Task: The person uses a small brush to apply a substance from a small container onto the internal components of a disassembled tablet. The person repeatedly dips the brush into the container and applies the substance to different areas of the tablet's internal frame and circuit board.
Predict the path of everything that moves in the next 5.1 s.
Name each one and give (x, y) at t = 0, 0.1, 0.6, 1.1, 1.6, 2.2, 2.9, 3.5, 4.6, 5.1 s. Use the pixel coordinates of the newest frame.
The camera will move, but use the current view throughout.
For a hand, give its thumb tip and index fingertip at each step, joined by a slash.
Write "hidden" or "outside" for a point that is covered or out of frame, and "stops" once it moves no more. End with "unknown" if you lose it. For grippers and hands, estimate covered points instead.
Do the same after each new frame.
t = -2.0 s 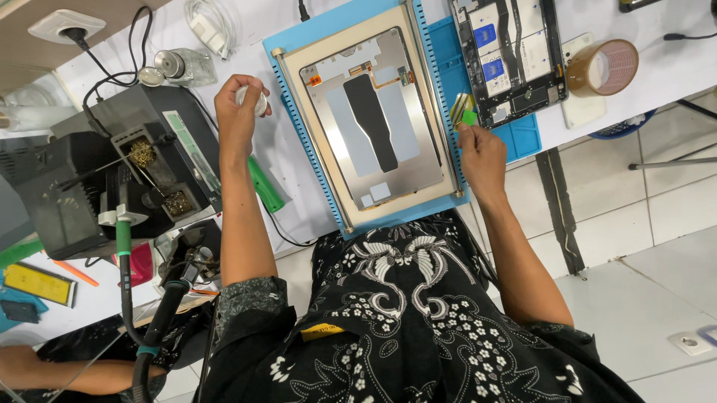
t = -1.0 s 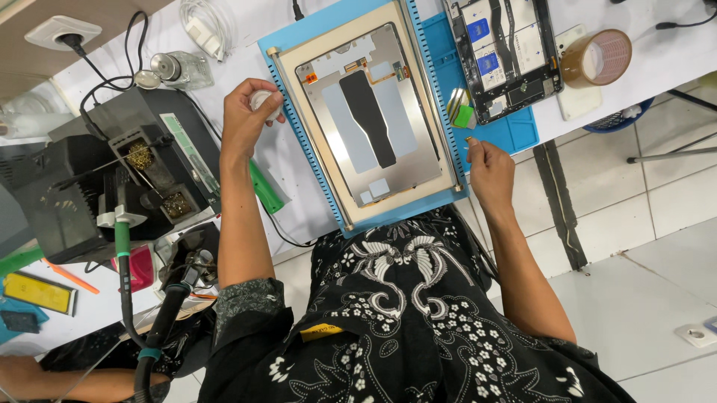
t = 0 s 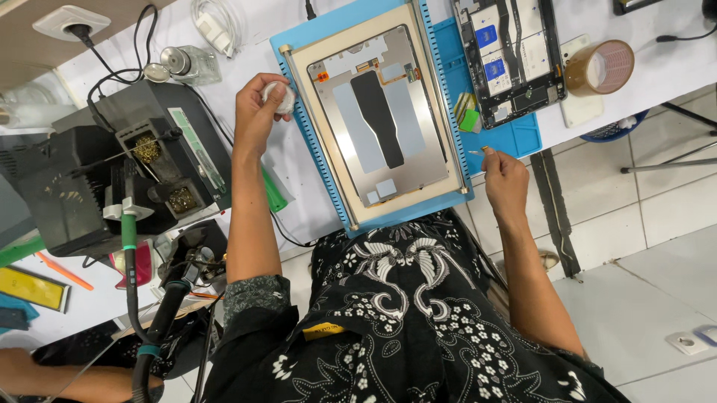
small round white spool: (280, 98) (277, 99) (273, 100) (266, 100) (252, 110) (231, 119) (232, 99) (240, 105) (259, 100) (264, 100)
slim gold-handled tool: (485, 149) (490, 146) (498, 138) (498, 131) (485, 125) (463, 115) (455, 128) (460, 140) (469, 153) (470, 156)
left hand: (283, 83)/(286, 82) (281, 83)/(285, 83) (270, 84)/(279, 83) (261, 83)/(269, 85) (244, 93)/(253, 93) (221, 105)/(227, 102) (225, 84)/(229, 81) (240, 87)/(241, 88) (260, 82)/(260, 84) (266, 84)/(267, 83)
right hand: (493, 151)/(484, 173) (497, 148)/(488, 170) (503, 141)/(494, 162) (503, 132)/(496, 160) (490, 126)/(483, 151) (467, 113)/(463, 139) (463, 125)/(456, 153) (468, 135)/(459, 163) (474, 152)/(466, 177) (475, 158)/(468, 180)

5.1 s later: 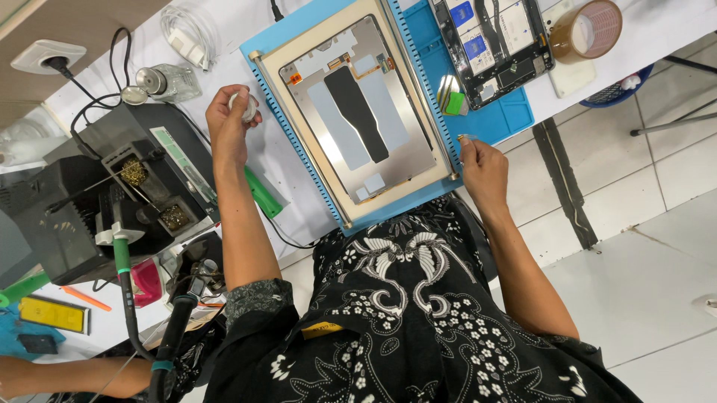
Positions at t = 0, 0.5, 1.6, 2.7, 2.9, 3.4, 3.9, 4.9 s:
small round white spool: (245, 106) (249, 105) (250, 98) (252, 95) (254, 99) (261, 95) (264, 102) (255, 107)
slim gold-handled tool: (462, 139) (465, 144) (470, 156) (476, 157) (483, 154) (487, 154) (488, 148) (493, 140)
left hand: (245, 90)/(246, 89) (249, 89)/(249, 88) (259, 91)/(256, 90) (254, 88)/(248, 78) (256, 90)/(248, 81) (259, 87)/(257, 74) (262, 90)/(257, 87) (249, 94)/(246, 92)
right hand: (467, 140)/(462, 164) (471, 145)/(464, 168) (474, 157)/(468, 178) (480, 159)/(473, 179) (486, 157)/(477, 176) (489, 153)/(484, 180) (492, 147)/(486, 173) (496, 139)/(490, 166)

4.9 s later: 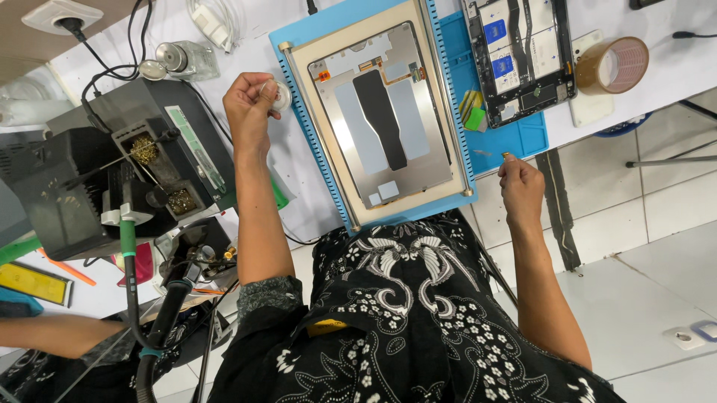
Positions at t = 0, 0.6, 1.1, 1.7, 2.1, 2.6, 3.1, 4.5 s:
small round white spool: (278, 95) (260, 101) (249, 81) (262, 96) (252, 97) (247, 96) (251, 94) (342, 117)
slim gold-handled tool: (506, 157) (496, 150) (500, 143) (490, 141) (491, 146) (497, 150) (504, 160) (567, 132)
left hand: (274, 82)/(270, 80) (256, 87)/(252, 86) (246, 62)/(243, 63) (254, 81)/(253, 82) (244, 81)/(242, 79) (238, 80)/(236, 76) (242, 79)/(239, 75) (349, 103)/(347, 95)
right hand: (510, 156)/(500, 182) (500, 149)/(492, 176) (507, 146)/(499, 169) (494, 143)/(485, 166) (495, 149)/(484, 167) (503, 153)/(491, 171) (509, 165)/(498, 183) (580, 137)/(560, 159)

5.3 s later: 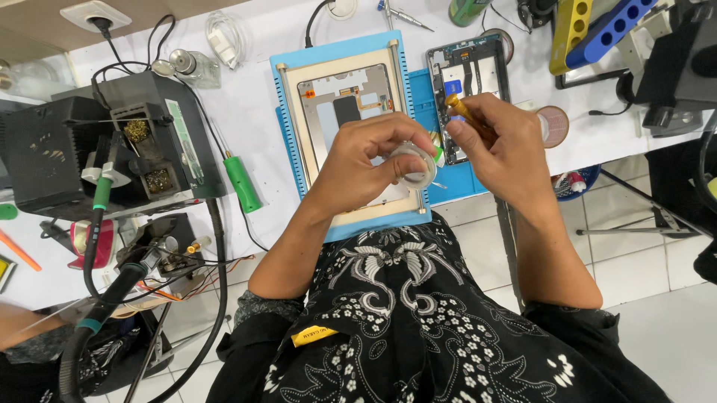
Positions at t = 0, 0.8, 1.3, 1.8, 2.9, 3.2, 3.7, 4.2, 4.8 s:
small round white spool: (413, 167) (437, 187) (475, 210) (478, 203) (455, 185) (448, 169) (456, 168) (453, 175) (428, 154)
slim gold-handled tool: (467, 115) (454, 155) (450, 167) (617, 211) (512, 181) (548, 194) (518, 206) (548, 146) (529, 130)
left hand: (430, 161)/(433, 146) (451, 186)/(451, 177) (492, 213)/(496, 202) (493, 205)/(497, 198) (473, 185)/(478, 175) (465, 169)/(469, 158) (475, 170)/(481, 156) (476, 178)/(481, 164) (449, 161)/(456, 148)
right hand: (452, 113)/(452, 117) (419, 160)/(411, 162) (442, 174)/(436, 173) (585, 182)/(596, 174) (508, 160)/(496, 158) (541, 196)/(540, 193) (506, 212)/(505, 223) (515, 149)/(495, 139) (493, 125)/(486, 132)

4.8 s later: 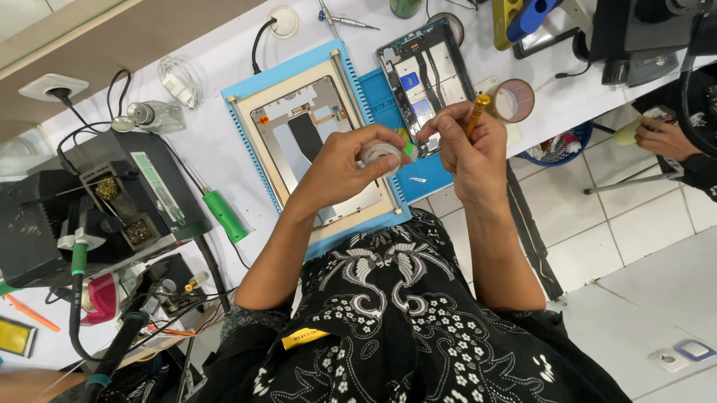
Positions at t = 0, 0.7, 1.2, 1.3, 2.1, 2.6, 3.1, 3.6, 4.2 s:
small round white spool: (380, 158) (343, 164) (328, 166) (325, 174) (305, 187) (291, 198) (277, 205) (278, 203) (268, 198)
slim gold-handled tool: (476, 114) (454, 117) (420, 139) (412, 147) (430, 112) (357, 135) (334, 136) (342, 144) (330, 192)
left hand: (401, 161)/(407, 147) (375, 148)/(382, 149) (372, 169)/(373, 142) (369, 176)/(371, 148) (351, 170)/(354, 172) (327, 173)/(332, 172) (310, 178)/(314, 175) (315, 176)/(317, 173) (310, 179)/(311, 174)
right hand: (440, 117)/(435, 124) (420, 119)/(415, 128) (390, 136)/(383, 146) (384, 141)/(377, 149) (422, 130)/(399, 120) (384, 165)/(340, 129) (352, 130)/(326, 148) (350, 132)/(353, 174) (336, 175)/(357, 209)

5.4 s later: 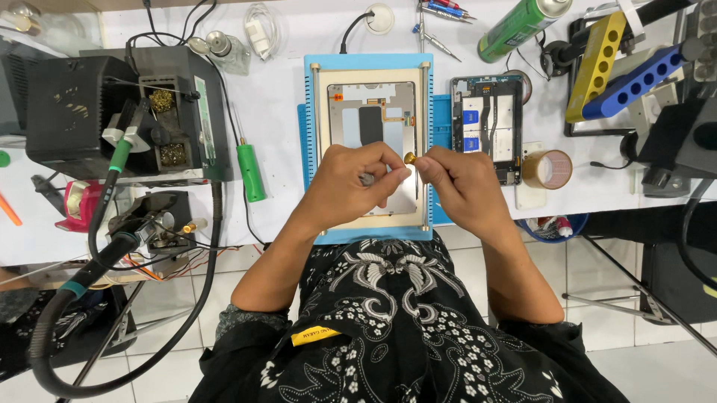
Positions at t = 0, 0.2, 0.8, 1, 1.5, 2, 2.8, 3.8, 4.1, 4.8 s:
small round white spool: (367, 178) (362, 175) (370, 179) (367, 167) (348, 166) (331, 183) (312, 195) (337, 162) (339, 163) (347, 174)
slim gold-handled tool: (411, 159) (407, 185) (398, 193) (400, 157) (391, 141) (360, 188) (342, 197) (367, 130) (376, 130) (372, 126)
left hand: (402, 175)/(403, 181) (401, 183)/(401, 187) (395, 183)/(398, 187) (392, 167)/(395, 169) (381, 162)/(379, 152) (351, 179)/(352, 183) (339, 200)/(340, 203) (363, 160)/(357, 145) (345, 154)/(361, 150) (361, 166)/(369, 162)
right hand: (421, 159)/(424, 187) (418, 173)/(420, 203) (404, 187)/(415, 201) (406, 161)/(416, 179) (402, 134)/(395, 170) (364, 183)/(377, 202) (344, 190)/(356, 207) (374, 124)/(365, 154) (384, 121)/(377, 158) (374, 126)/(382, 149)

